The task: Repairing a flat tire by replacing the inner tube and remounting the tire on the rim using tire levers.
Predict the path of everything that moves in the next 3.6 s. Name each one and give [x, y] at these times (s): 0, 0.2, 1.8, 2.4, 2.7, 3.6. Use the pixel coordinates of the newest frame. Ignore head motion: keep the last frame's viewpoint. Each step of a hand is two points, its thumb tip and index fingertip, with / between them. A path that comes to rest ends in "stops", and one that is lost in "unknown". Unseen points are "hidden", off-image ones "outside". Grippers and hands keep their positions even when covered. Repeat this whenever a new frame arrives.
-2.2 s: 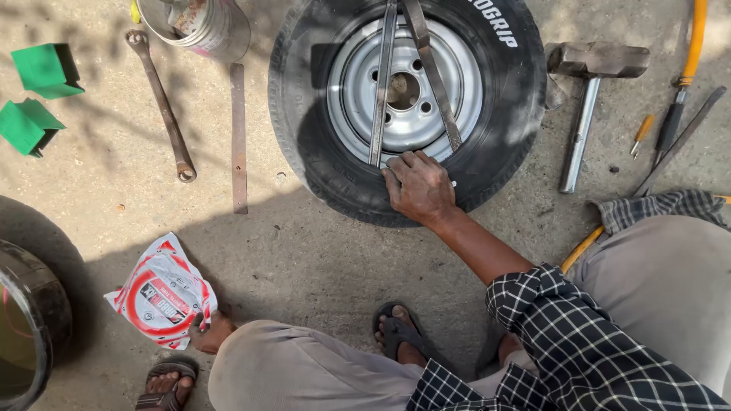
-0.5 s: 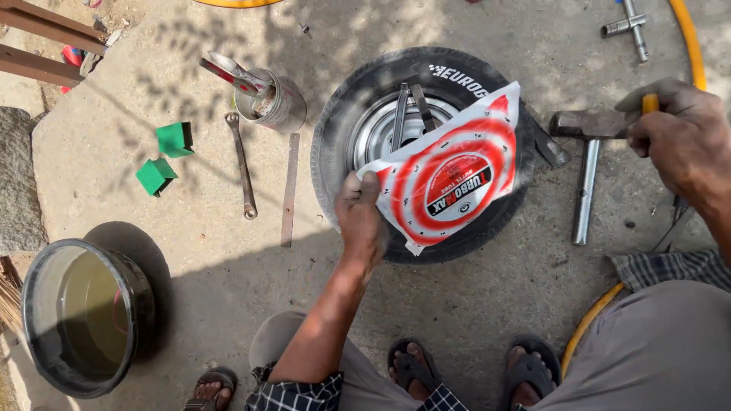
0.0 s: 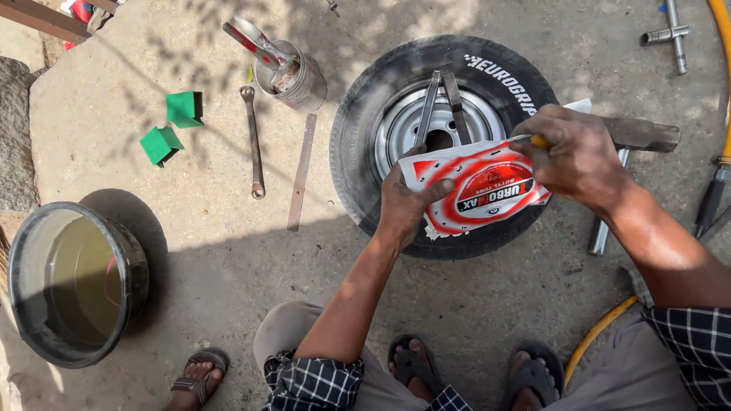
red and white plastic tube packet: [485, 185] [488, 178] [488, 156] [503, 149] stops
small orange-handled screwdriver tool: [535, 140] [595, 108] hidden hidden hidden hidden
left hand: [447, 176]/[431, 153] [453, 171]/[452, 167] [439, 154]/[439, 157] [457, 165]/[459, 167] [465, 168]/[468, 165] [451, 155]/[458, 159]
right hand: [513, 149]/[517, 139] [552, 115]/[564, 120] [625, 102]/[622, 98] [478, 190]/[475, 165] [471, 201]/[473, 178] [493, 209]/[479, 168]

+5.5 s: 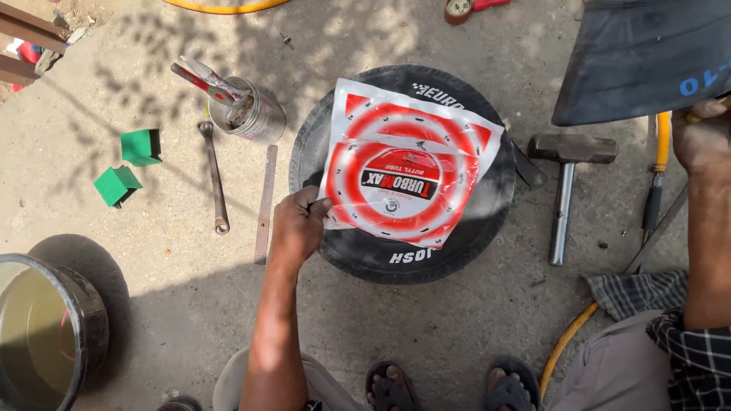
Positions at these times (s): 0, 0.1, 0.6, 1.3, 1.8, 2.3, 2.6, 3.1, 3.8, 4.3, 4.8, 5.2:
red and white plastic tube packet: [405, 166] [342, 178] [240, 272] stops
black rubber inner tube: hidden [648, 70] [549, 95] [424, 181] [426, 177] [356, 161] [345, 155] [345, 165] [378, 203] [381, 204] [393, 204] [445, 172]
small orange-handled screwdriver tool: hidden [726, 108] [618, 115] [471, 173] [481, 166] [505, 167] [492, 162] [485, 184] hidden hidden [522, 141] [557, 117]
left hand: [327, 201]/[316, 209] [273, 215]/[273, 220] [320, 194]/[264, 151] [424, 222]/[392, 164] [409, 203]/[398, 166] [294, 166]/[326, 147] [284, 175]/[321, 151] [290, 173]/[319, 152] [285, 187]/[310, 180] [289, 184]/[314, 176] [287, 177]/[312, 174] [355, 195]/[357, 178]

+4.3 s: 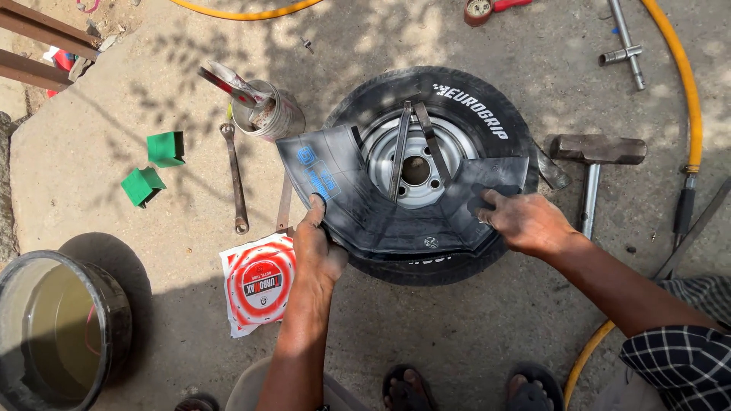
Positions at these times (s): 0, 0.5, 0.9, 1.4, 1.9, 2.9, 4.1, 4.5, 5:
black rubber inner tube: [400, 217] [414, 216] [465, 185] [425, 167] [435, 182] [412, 172] [398, 115] [407, 115] [403, 124]
small orange-handled screwdriver tool: hidden [541, 155] [573, 132] [564, 156] [558, 162] [536, 167] [488, 166] hidden hidden
left hand: [313, 195]/[336, 189] [313, 188]/[335, 187] [376, 208]/[378, 191] [320, 178]/[323, 171] [370, 222]/[337, 207] [315, 149]/[298, 126] [350, 169]/[333, 152] [357, 171]/[338, 157] [360, 177]/[336, 165]
right hand: [515, 217]/[487, 208] [513, 159]/[521, 172] [546, 129]/[548, 145] [548, 153]/[551, 161] [536, 164]/[538, 168] [513, 178]/[507, 155] [466, 171]/[468, 161] [523, 140]/[524, 152] [648, 231]/[649, 214]

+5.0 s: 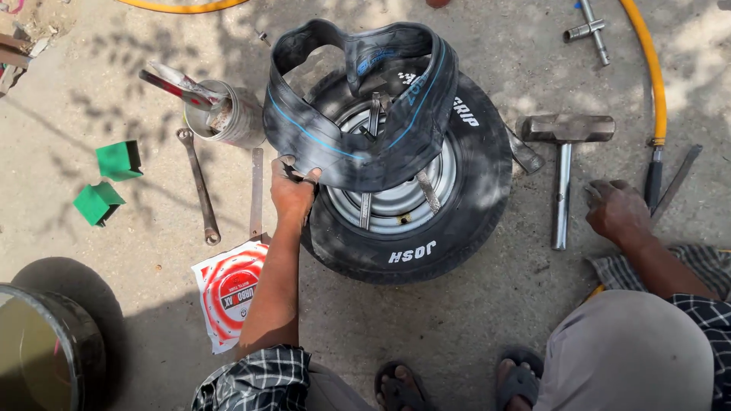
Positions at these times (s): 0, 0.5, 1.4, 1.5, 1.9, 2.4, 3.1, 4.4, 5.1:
black rubber inner tube: [360, 114] [390, 132] [366, 100] [365, 98] [366, 73] [374, 75] [385, 57] stops
shiny steel tire lever: [367, 205] [367, 205] [367, 205] [367, 205] [367, 205] [367, 205] [331, 115] [340, 272] [346, 255]
dark flat tire lever: [428, 192] [428, 192] [428, 192] [428, 192] [428, 192] [428, 192] [420, 168] [492, 234] [492, 244]
silver wheel rim with black tire: [392, 174] [392, 174] [392, 174] [392, 174] [392, 174] [392, 174] [392, 174] [392, 166] [403, 161]
left hand: [319, 173]/[293, 162] [333, 197]/[310, 179] [346, 170]/[312, 165] [347, 170]/[316, 170] [331, 133]/[313, 136] [382, 141]/[377, 131] [376, 121]/[379, 106] [339, 282]/[332, 281] [340, 287]/[326, 292]
right hand: [591, 204]/[592, 187] [520, 185]/[526, 160] [415, 119]/[450, 97] [419, 106]/[451, 83] [438, 79]/[461, 77] [389, 129]/[396, 116] [388, 117]/[390, 98] [533, 269]/[530, 250] [524, 271]/[531, 255]

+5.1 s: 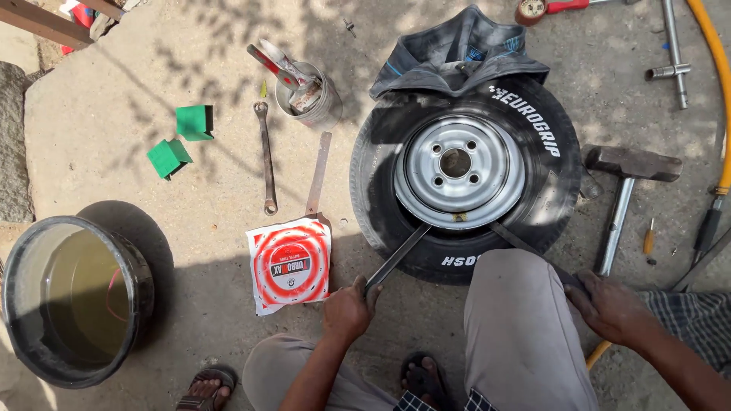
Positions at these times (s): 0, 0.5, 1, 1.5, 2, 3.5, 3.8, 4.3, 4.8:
black rubber inner tube: [459, 57] [459, 57] [459, 57] [459, 57] [459, 57] [443, 70] [464, 67] [458, 183] [455, 184]
shiny steel tire lever: [395, 259] [394, 262] [396, 256] [402, 260] [403, 263] [418, 272] [418, 272] hidden hidden
dark flat tire lever: [531, 251] [541, 247] [504, 221] [498, 229] [517, 235] [518, 269] [518, 269] hidden hidden
silver wheel rim with black tire: [456, 164] [451, 164] [444, 157] [442, 164] [447, 158] [449, 180] stops
left hand: [380, 283]/[364, 285] [378, 286]/[362, 291] [378, 288]/[368, 296] [375, 288]/[368, 296] [371, 286]/[364, 295] [333, 240]/[341, 243] [370, 199]/[404, 188] [404, 243]/[422, 231] [393, 238]/[412, 219]
right hand: [567, 287]/[576, 270] [573, 280]/[587, 278] [586, 262]/[578, 263] [591, 258]/[583, 263] [598, 300]/[595, 299] [494, 82]/[489, 64] [503, 119]/[481, 112] [475, 294]/[461, 257] [468, 213]/[473, 208]

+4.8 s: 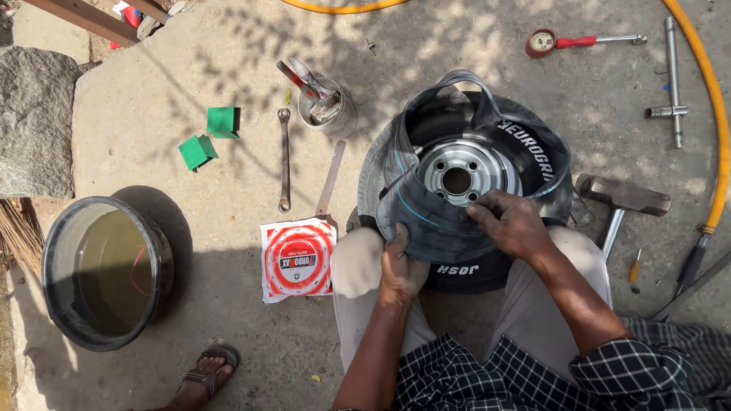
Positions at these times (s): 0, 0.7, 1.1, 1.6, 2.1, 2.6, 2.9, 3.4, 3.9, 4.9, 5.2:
black rubber inner tube: [463, 188] [463, 190] [464, 191] [465, 190] [466, 193] [464, 191] [464, 200] [458, 204] [461, 199] [467, 213] [471, 209]
left hand: [399, 224]/[418, 211] [400, 222]/[417, 210] [403, 222]/[419, 210] [405, 223]/[421, 211] [409, 225]/[422, 212] [400, 220]/[415, 208] [415, 229]/[421, 223] [419, 255]/[419, 249] [470, 293]/[446, 260] [472, 315]/[462, 269] [479, 308]/[462, 270]
right hand: [469, 210]/[475, 208] [476, 218]/[470, 197] [469, 221]/[471, 199] [475, 216]/[468, 206] [468, 222]/[469, 203] [499, 216]/[504, 203] [490, 220]/[499, 210] [477, 251]/[481, 238] [489, 269]/[479, 257] [495, 280]/[497, 278] [480, 287]/[479, 273]

